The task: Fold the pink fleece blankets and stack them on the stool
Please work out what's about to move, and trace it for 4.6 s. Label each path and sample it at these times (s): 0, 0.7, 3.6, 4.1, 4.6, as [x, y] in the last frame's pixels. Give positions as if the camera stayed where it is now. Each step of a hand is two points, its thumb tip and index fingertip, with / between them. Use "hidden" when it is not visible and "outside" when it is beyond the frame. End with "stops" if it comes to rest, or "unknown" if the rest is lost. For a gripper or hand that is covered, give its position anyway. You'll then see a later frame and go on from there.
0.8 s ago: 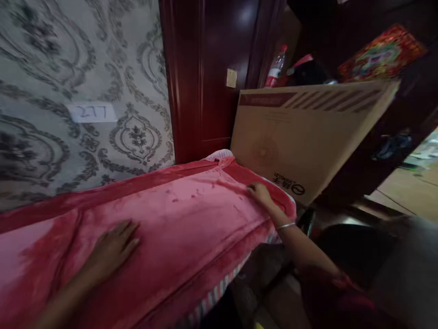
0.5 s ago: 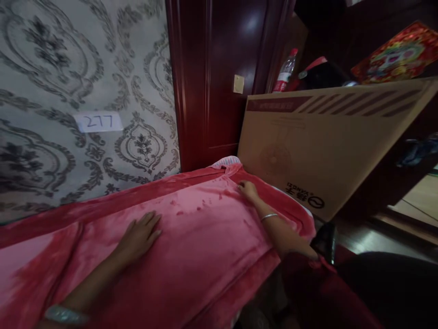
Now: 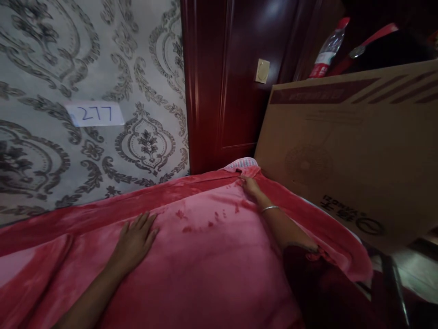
pink fleece blanket: [154, 260] [160, 262] outside outside outside
left hand: [154, 229]/[155, 216] [158, 231]/[155, 216] [108, 215]/[112, 215] [96, 247]/[103, 230] [91, 272]/[92, 249]
right hand: [243, 183]/[240, 176] [226, 190]/[226, 182] outside outside unknown

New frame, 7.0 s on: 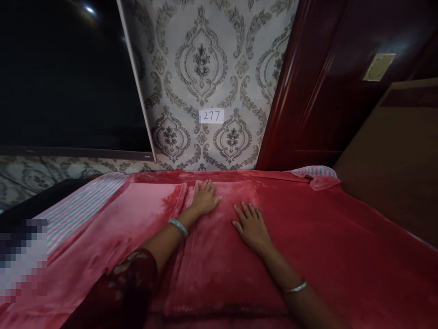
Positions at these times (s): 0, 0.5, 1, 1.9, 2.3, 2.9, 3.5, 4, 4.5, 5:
pink fleece blanket: [179, 239] [180, 239] [181, 242] [173, 238] [173, 239] [177, 241] [175, 243] [172, 250] [176, 246] [171, 249]
left hand: [220, 198]/[215, 186] [216, 198]/[206, 187] [216, 199]/[205, 188] [220, 256]/[215, 226] [201, 271]/[198, 246] [192, 304]/[197, 272] [208, 318]/[215, 283] [144, 300]/[160, 267] [157, 303]/[153, 267] [139, 270]/[147, 246]
right hand: [234, 221]/[234, 206] [236, 190]/[236, 182] unknown

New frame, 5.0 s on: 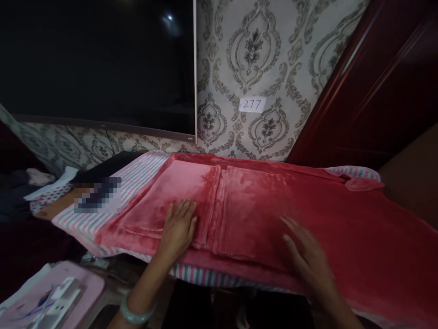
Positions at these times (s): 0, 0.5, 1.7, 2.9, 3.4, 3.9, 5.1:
pink fleece blanket: [216, 208] [213, 208] [214, 210] [217, 208] [215, 208] [222, 204] [264, 211]
left hand: [194, 218]/[196, 204] [200, 227]/[204, 211] [145, 206]/[142, 201] [155, 199]/[150, 199] [168, 195]/[169, 191] [206, 191]/[210, 174] [237, 203]/[230, 197]
right hand: [283, 237]/[278, 220] [216, 172]/[218, 160] [198, 200]/[202, 187] [197, 200]/[201, 187] [185, 166]/[187, 166] [216, 155]/[212, 152] [286, 193]/[285, 190]

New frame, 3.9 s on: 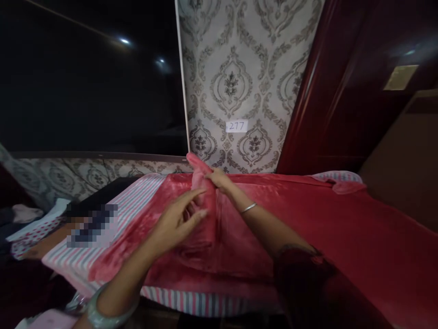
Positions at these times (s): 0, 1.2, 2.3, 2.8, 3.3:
pink fleece blanket: [219, 221] [261, 224] [268, 225] [263, 222] [264, 222]
left hand: [201, 210]/[204, 193] [234, 218]/[227, 213] [239, 264]/[226, 230] [234, 258]/[219, 230] [245, 248]/[231, 231]
right hand: [209, 174]/[206, 172] [280, 204]/[279, 201] [296, 226]/[295, 214] [295, 224]/[296, 213] [304, 231]/[306, 221]

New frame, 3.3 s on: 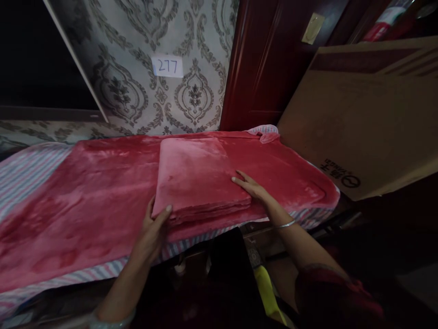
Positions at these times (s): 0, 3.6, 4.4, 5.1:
pink fleece blanket: [198, 178] [183, 185] [180, 187] [181, 188]
right hand: [231, 178]/[235, 171] [229, 184]/[228, 174] [196, 171]/[189, 161] [200, 156]/[198, 152]

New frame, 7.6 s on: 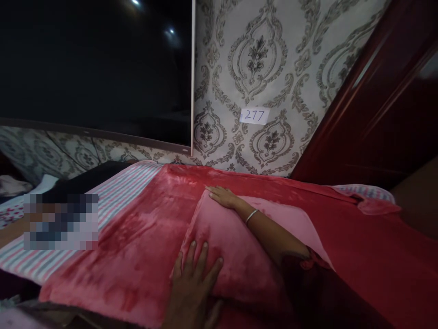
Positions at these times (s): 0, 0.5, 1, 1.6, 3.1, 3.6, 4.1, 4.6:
pink fleece blanket: [250, 251] [251, 251] [250, 248] [242, 244] [246, 245] [253, 250] [250, 247] [249, 252]
left hand: [209, 292]/[222, 260] [210, 287]/[221, 258] outside/[329, 297] outside/[324, 297] [270, 324]/[289, 292] [236, 301]/[249, 273] [234, 307]/[246, 275] [231, 300]/[235, 267]
right hand: [208, 194]/[206, 187] [224, 221]/[218, 203] [271, 234]/[260, 215] [279, 203]/[273, 198] [253, 201]/[249, 194] [220, 251]/[207, 231] [221, 196]/[220, 189] [218, 198]/[216, 187]

